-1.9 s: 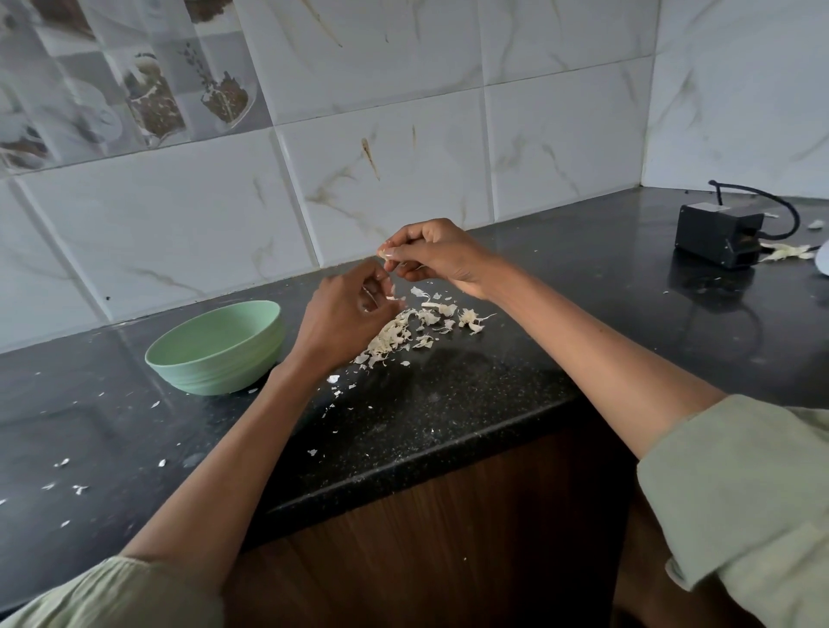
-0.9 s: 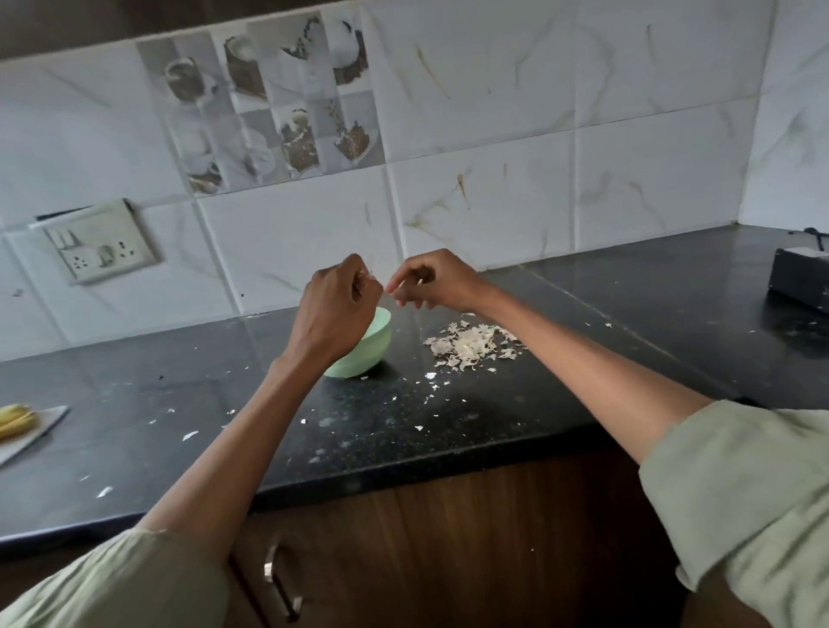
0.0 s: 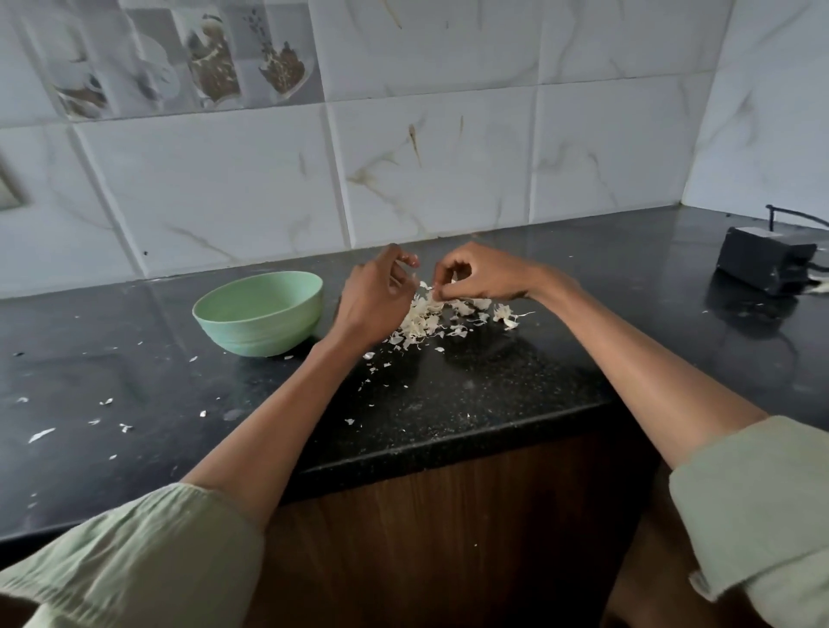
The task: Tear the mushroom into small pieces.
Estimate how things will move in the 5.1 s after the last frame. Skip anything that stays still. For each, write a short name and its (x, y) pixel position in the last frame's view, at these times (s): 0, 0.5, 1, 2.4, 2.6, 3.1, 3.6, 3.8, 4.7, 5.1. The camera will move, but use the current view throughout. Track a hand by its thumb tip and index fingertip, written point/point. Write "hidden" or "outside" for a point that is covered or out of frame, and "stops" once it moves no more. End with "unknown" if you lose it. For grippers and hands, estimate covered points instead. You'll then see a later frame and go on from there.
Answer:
small pale garlic-like piece: (434, 294) (423, 268) (426, 266) (471, 289) (467, 245) (444, 257) (404, 250) stops
left hand: (414, 277)/(416, 267) (416, 289)/(418, 277) (423, 279)/(417, 274) (425, 292)/(427, 298) (426, 294)/(426, 300) (429, 277)/(427, 276) (398, 259)/(400, 258) (399, 253)/(401, 260) (403, 256)/(403, 267) (396, 252)/(400, 260)
right hand: (432, 297)/(437, 296) (440, 278)/(433, 266) (437, 274)/(437, 267) (476, 292)/(473, 290) (478, 243)/(471, 246) (447, 258)/(447, 251) (416, 254)/(411, 244) (415, 251)/(412, 242) (415, 251)/(412, 247) (413, 254)/(403, 248)

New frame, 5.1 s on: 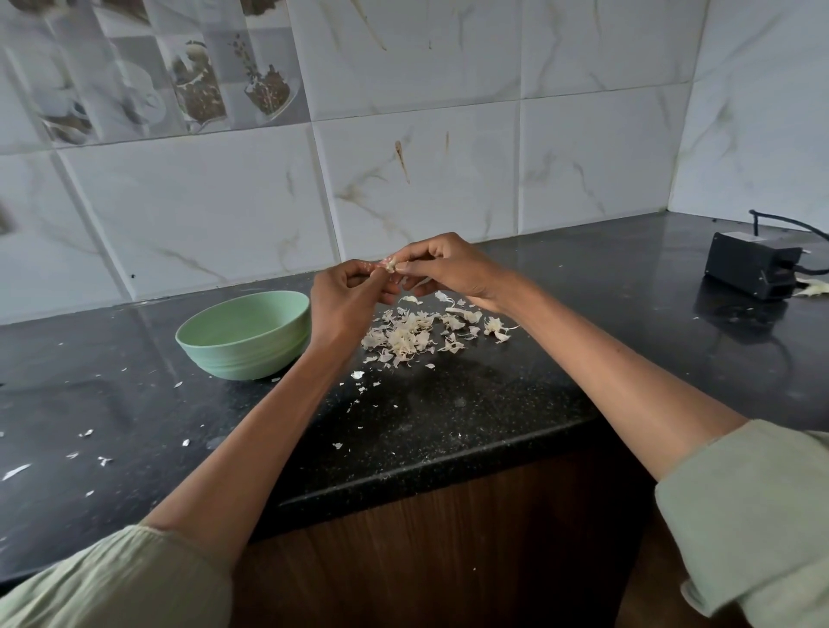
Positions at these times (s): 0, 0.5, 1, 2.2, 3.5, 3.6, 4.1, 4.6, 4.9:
small pale garlic-like piece: (389, 264) (405, 249) (398, 259) (394, 270) (397, 275) (397, 274) stops
left hand: (382, 269)/(387, 277) (388, 279)/(404, 296) (412, 288)/(394, 279) (392, 278)/(395, 287) (392, 283)/(394, 291) (392, 282)/(395, 290) (391, 277)/(405, 285) (395, 270)/(395, 279) (396, 274)/(396, 283)
right hand: (401, 269)/(390, 264) (413, 249)/(406, 262) (406, 264)/(406, 257) (401, 270)/(404, 272) (399, 277)/(405, 278) (399, 275)/(405, 277) (406, 267)/(412, 268) (400, 265)/(416, 261) (404, 270)/(403, 261)

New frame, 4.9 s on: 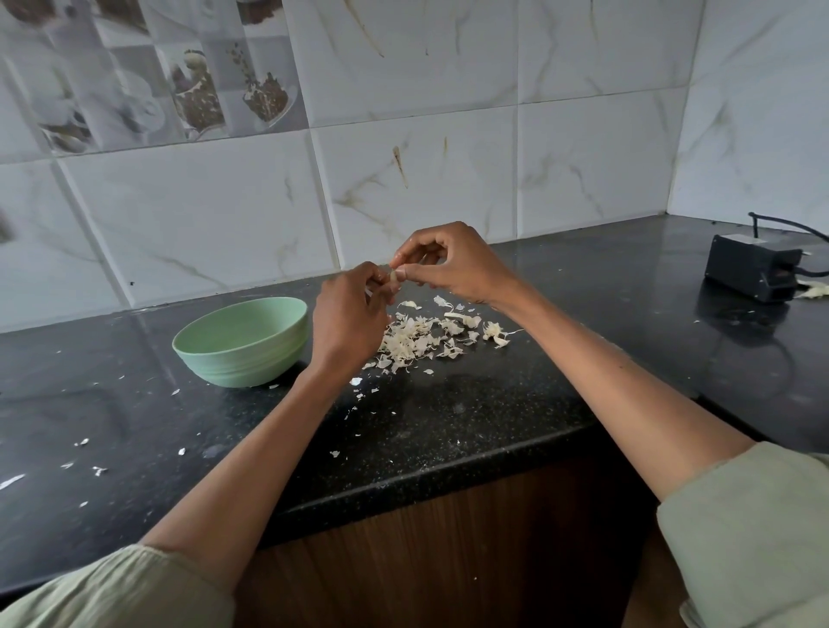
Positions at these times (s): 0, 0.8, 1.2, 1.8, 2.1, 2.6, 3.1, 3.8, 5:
small pale garlic-like piece: (394, 273) (393, 274) (393, 270) (399, 274) (397, 267) (390, 268) (369, 266) (386, 267) (383, 265)
left hand: (394, 280)/(394, 288) (389, 276)/(394, 288) (386, 278)/(393, 285) (391, 275)/(400, 289) (387, 276)/(397, 287) (379, 272)/(396, 297) (369, 273)/(388, 284) (375, 260)/(387, 284) (374, 270)/(382, 279)
right hand: (402, 275)/(401, 266) (404, 280)/(407, 277) (401, 269)/(406, 274) (405, 265)/(405, 271) (409, 265)/(416, 282) (398, 262)/(421, 283) (380, 264)/(395, 284) (386, 258)/(392, 282) (392, 265)/(401, 282)

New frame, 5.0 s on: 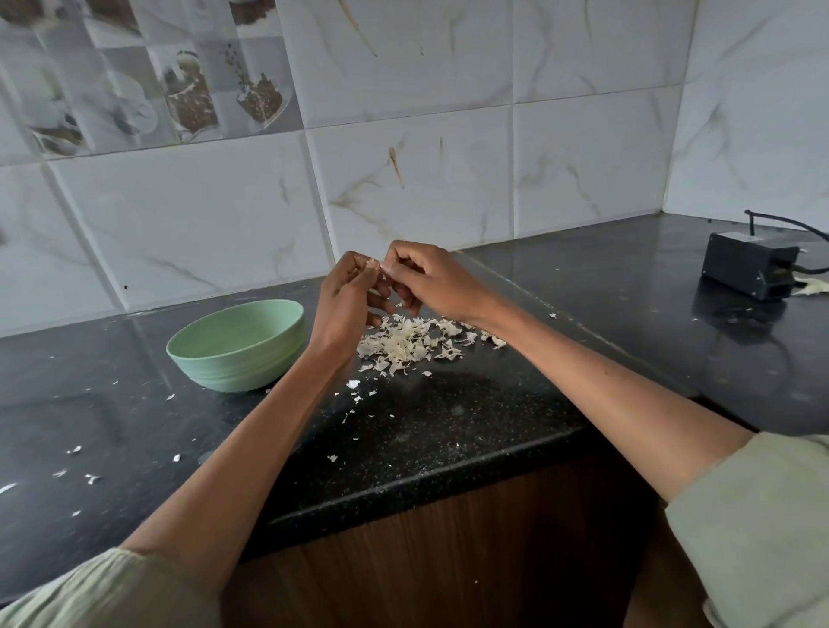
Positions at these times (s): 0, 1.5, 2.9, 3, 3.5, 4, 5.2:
small pale garlic-like piece: (380, 267) (383, 262) (371, 269) (372, 269) (391, 257) (395, 253) hidden
left hand: (370, 272)/(379, 280) (377, 258)/(385, 284) (370, 274)/(380, 289) (371, 273)/(381, 288) (389, 271)/(393, 277) (394, 300)/(415, 301) (384, 285)/(361, 288)
right hand: (389, 267)/(398, 284) (390, 265)/(401, 287) (382, 265)/(398, 274) (383, 264)/(397, 276) (398, 251)/(400, 269) (401, 248)/(395, 267) (353, 256)/(384, 285)

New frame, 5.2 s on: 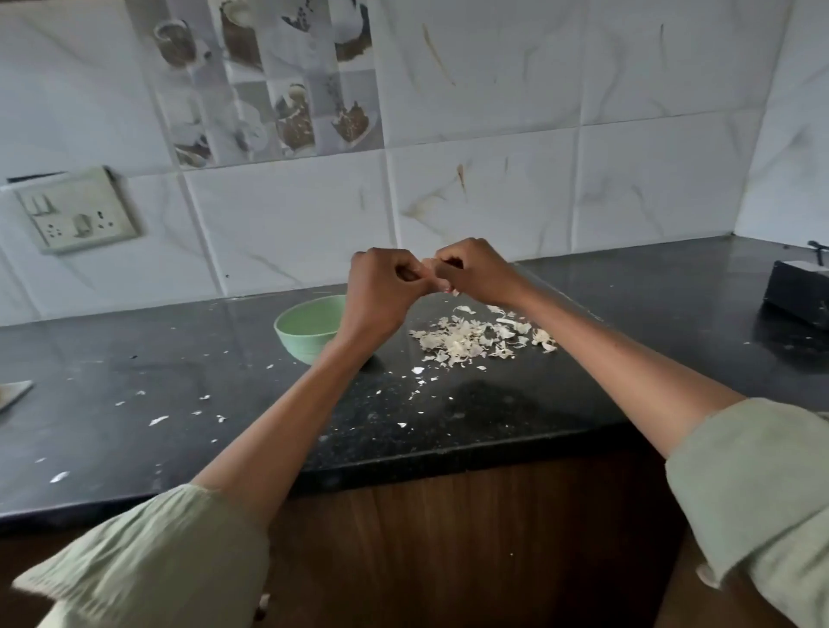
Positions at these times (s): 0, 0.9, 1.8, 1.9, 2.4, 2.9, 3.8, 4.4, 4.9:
small pale garlic-like piece: hidden hidden hidden hidden hidden hidden (460, 287) (464, 292) (516, 310)
left hand: (452, 288)/(433, 290) (459, 299)/(446, 306) (456, 304)/(451, 305) (462, 305)/(449, 310) (423, 302)/(442, 306) (447, 305)/(450, 299) (457, 296)/(457, 291) (461, 304)/(454, 292) (471, 303)/(472, 312)
right hand: (425, 262)/(449, 289) (469, 341)/(464, 330) (464, 321)/(467, 328) (463, 308)/(471, 319) (457, 348)/(450, 339) (458, 326)/(459, 325) (467, 293)/(466, 281) (468, 300)/(467, 293) (515, 310)/(519, 305)

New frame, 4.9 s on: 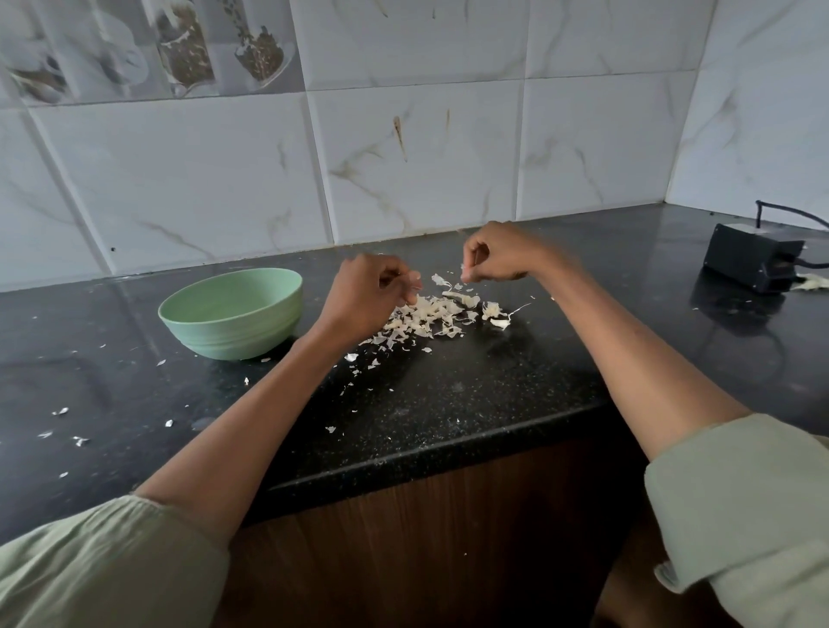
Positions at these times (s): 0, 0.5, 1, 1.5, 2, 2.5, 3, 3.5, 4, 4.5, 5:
small pale garlic-like piece: (464, 281) (466, 278) (412, 251) (401, 242) (398, 244) (399, 244) (400, 240) (396, 241) (399, 247) (403, 241) (387, 242)
left hand: (413, 274)/(415, 285) (408, 276)/(411, 282) (404, 261)/(396, 254) (391, 243)/(394, 242) (399, 244)/(393, 245) (380, 241)/(387, 242) (394, 241)/(394, 252) (385, 245)/(380, 251) (395, 248)/(389, 253) (392, 244)/(391, 245) (380, 246)/(380, 247)
right hand: (462, 281)/(467, 276) (467, 272)/(475, 272) (416, 248)/(413, 249) (404, 248)/(405, 247) (398, 251)/(398, 255) (404, 247)/(395, 256) (410, 247)/(411, 238) (405, 243)/(409, 242) (403, 251)/(410, 250) (414, 242)/(412, 257) (391, 248)/(405, 264)

